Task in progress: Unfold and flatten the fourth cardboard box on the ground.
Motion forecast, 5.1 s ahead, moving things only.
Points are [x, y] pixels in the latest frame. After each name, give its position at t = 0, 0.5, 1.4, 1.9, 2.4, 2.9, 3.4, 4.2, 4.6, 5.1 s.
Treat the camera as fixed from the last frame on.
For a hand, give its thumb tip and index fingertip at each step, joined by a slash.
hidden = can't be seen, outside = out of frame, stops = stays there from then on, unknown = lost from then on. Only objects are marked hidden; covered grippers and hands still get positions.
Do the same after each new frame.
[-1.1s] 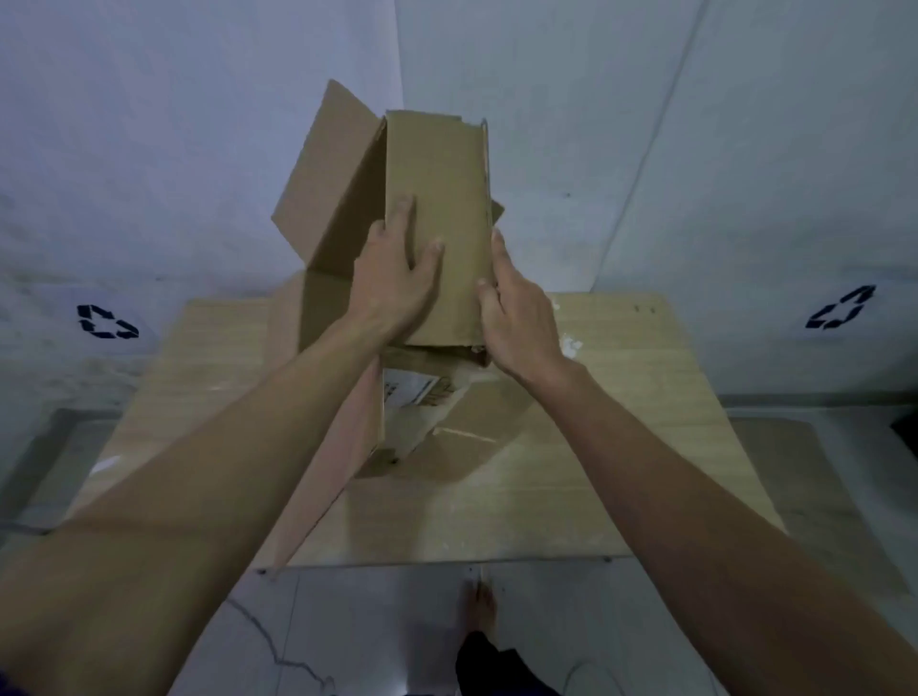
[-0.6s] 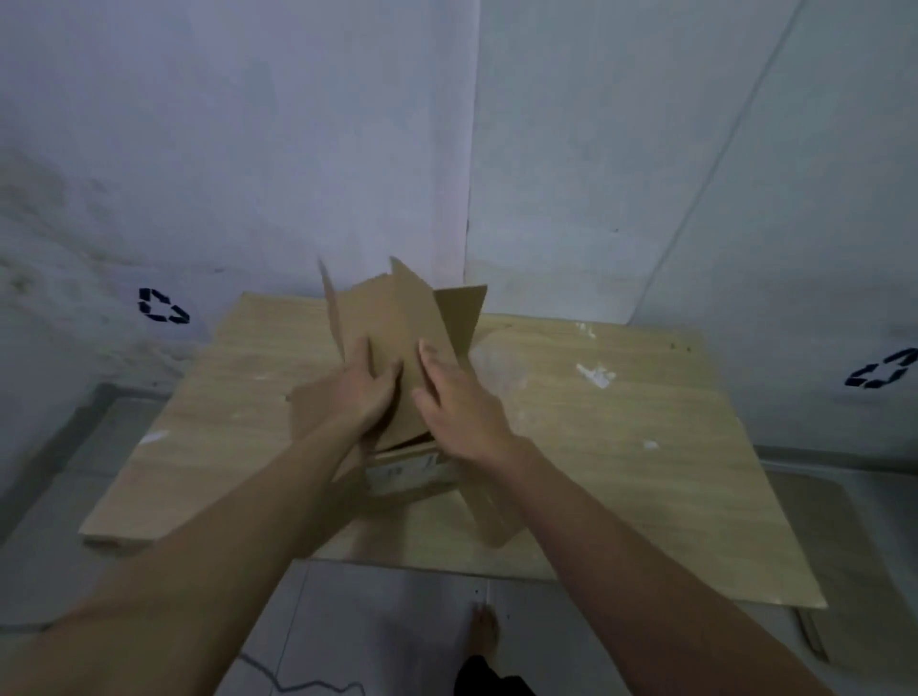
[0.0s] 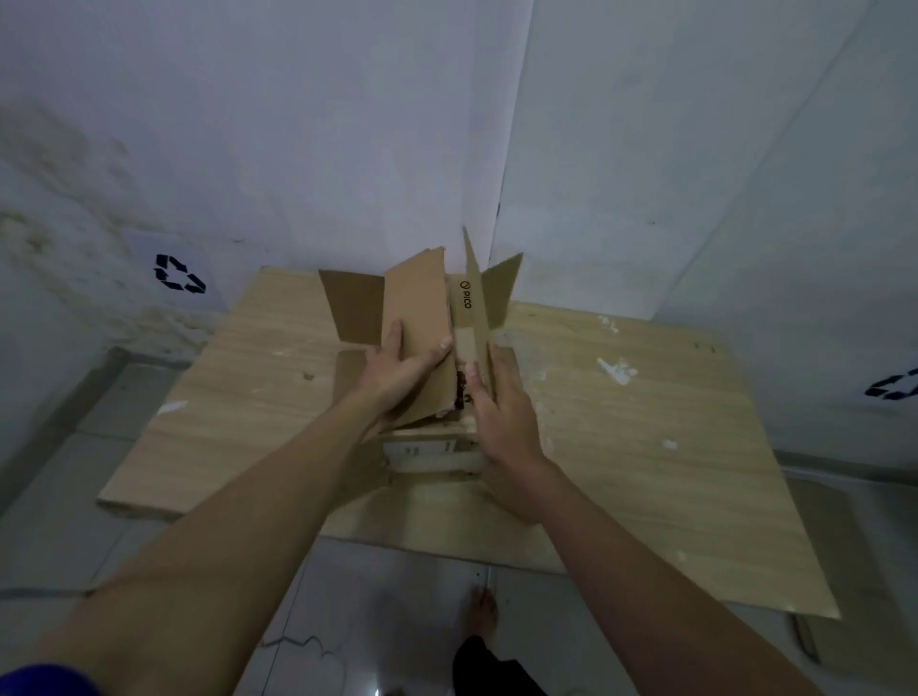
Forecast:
brown cardboard box: [427, 390] [441, 388] [421, 363] [419, 403] [419, 406] [420, 403] [410, 402] [308, 238] [133, 179] outside
left hand: [452, 337]/[398, 319] [423, 341]/[399, 299] [350, 331]/[335, 325] [360, 388]/[332, 365] [357, 402]/[332, 384] [354, 400]/[320, 364] [358, 398]/[334, 355] [244, 214]/[177, 151] [38, 156]/outside outside
right hand: [471, 366]/[485, 341] [455, 391]/[468, 362] [435, 374]/[431, 334] [441, 424]/[440, 386] [446, 423]/[498, 380] [448, 422]/[502, 376] [440, 418]/[499, 361] [353, 241]/[426, 166] [192, 181]/[269, 70] outside

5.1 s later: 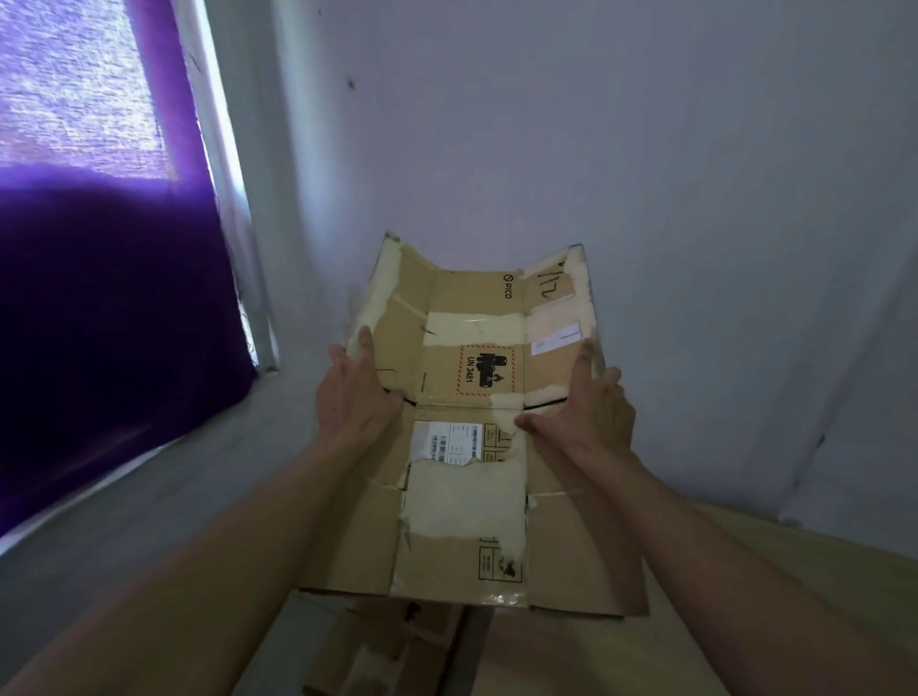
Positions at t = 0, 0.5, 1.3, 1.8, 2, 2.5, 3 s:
brown cardboard box: [469, 410] [379, 415] [331, 505] [364, 599] [374, 618] [388, 633] [391, 632]
left hand: [404, 388]/[361, 329] [325, 398]/[298, 350] [299, 491]/[289, 459] [337, 580]/[330, 551] [345, 596]/[345, 570] [352, 612]/[349, 595] [367, 614]/[361, 594]
right hand: [510, 420]/[590, 340] [408, 423]/[473, 366] [354, 515]/[402, 476] [389, 611]/[422, 582] [398, 628]/[427, 600] [414, 645]/[432, 640] [384, 649]/[402, 628]

